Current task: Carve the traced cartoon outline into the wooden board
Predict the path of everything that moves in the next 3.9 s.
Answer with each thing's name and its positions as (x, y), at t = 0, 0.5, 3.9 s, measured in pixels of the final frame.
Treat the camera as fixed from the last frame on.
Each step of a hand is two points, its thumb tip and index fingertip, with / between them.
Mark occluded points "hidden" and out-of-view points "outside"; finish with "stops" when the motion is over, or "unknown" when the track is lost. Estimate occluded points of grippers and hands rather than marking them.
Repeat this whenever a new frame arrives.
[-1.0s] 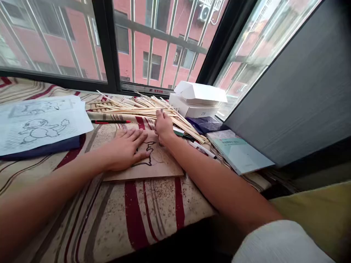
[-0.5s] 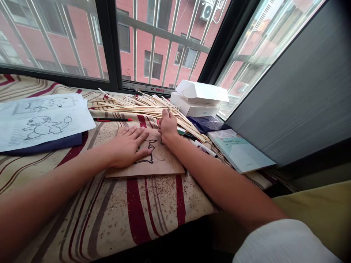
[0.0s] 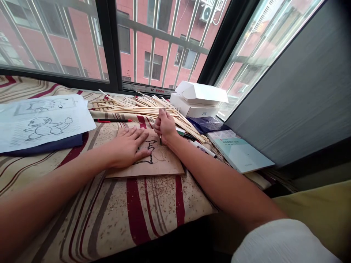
left hand: (152, 150)/(148, 132) (153, 150)/(148, 135) (150, 178)/(147, 142)

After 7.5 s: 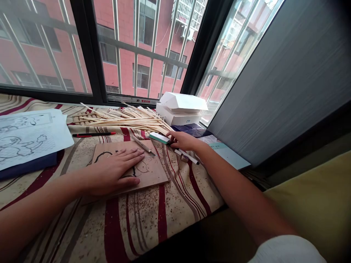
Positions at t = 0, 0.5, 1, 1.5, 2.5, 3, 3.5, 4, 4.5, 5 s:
slim wood-handled carving chisel: hidden hidden (183, 146) (157, 164) (162, 150) stops
slim wood-handled carving gouge: hidden hidden hidden hidden (177, 143) (191, 142) (151, 173) stops
left hand: (140, 179)/(144, 156) (140, 178)/(143, 156) (149, 151)/(151, 141) (121, 155)/(123, 148) unknown
right hand: (171, 146)/(165, 139) (180, 139)/(180, 141) (187, 147)/(182, 145) (165, 171)/(157, 164) (178, 144)/(174, 143) (191, 145)/(189, 140) (168, 191)/(153, 175) (163, 193)/(148, 175) (163, 192)/(148, 175) (157, 187)/(149, 172)

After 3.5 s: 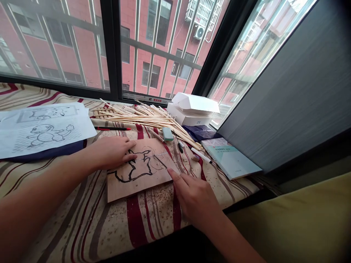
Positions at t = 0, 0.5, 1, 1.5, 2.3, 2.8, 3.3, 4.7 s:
slim wood-handled carving gouge: (166, 167) (161, 166) (162, 167) (163, 166) (162, 167) (164, 158) stops
right hand: (181, 185)/(168, 169) (176, 187)/(162, 169) (176, 186)/(161, 169) (171, 180)/(163, 166) (172, 184)/(160, 167) (178, 172)/(165, 161) (183, 169)/(168, 160) (171, 168)/(163, 158)

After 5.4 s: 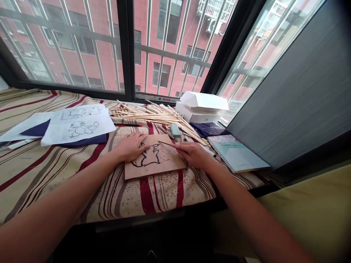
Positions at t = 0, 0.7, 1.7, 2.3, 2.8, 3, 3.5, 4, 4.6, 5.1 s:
slim wood-handled carving gouge: (170, 145) (162, 143) (172, 153) (166, 159) (166, 158) (165, 155) (171, 153) (171, 148) (170, 141) (183, 133)
right hand: (177, 150)/(169, 145) (172, 147)/(164, 142) (181, 162)/(172, 153) (170, 169)/(164, 159) (170, 168)/(164, 158) (171, 167)/(165, 158) (177, 160)/(168, 152) (177, 154)/(170, 149) (178, 144)/(171, 143) (185, 138)/(179, 133)

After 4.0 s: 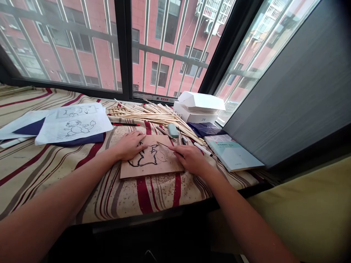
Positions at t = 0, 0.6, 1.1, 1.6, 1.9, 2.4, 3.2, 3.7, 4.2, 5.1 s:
wood-handled carving knife: (163, 131) (163, 131) (163, 131) (163, 131) (163, 131) (156, 126) (159, 130) (153, 132) (153, 132) (159, 134)
slim wood-handled carving gouge: (169, 148) (169, 141) (182, 133) (185, 145) (185, 145) (185, 145) hidden hidden hidden hidden
left hand: (148, 144)/(146, 137) (148, 145)/(146, 137) (148, 145)/(147, 137) (150, 147)/(151, 138) (150, 148)/(151, 139) (150, 148)/(150, 141) stops
right hand: (176, 154)/(169, 149) (176, 144)/(170, 143) (183, 138)/(178, 133) unknown

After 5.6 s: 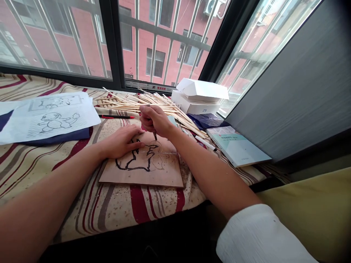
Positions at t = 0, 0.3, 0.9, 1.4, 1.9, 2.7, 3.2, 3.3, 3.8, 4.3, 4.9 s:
wood-handled carving knife: (151, 123) (150, 124) (147, 125) (144, 129) (146, 129) (148, 125) (146, 123) (147, 127) (165, 116) (165, 121) (163, 125)
slim wood-handled carving gouge: (176, 141) (176, 141) (176, 141) (176, 141) (176, 141) (176, 141) (176, 141) (176, 141) (176, 141) (176, 141) (184, 139)
right hand: (137, 98)/(149, 114) (131, 105)/(145, 117) (125, 105)/(138, 118) (124, 113)/(138, 124) (125, 114)/(140, 125) (129, 106)/(141, 121) (126, 106)/(139, 118) (126, 106)/(139, 119) (148, 97)/(157, 112) (163, 120)/(160, 118) (191, 142)/(189, 142)

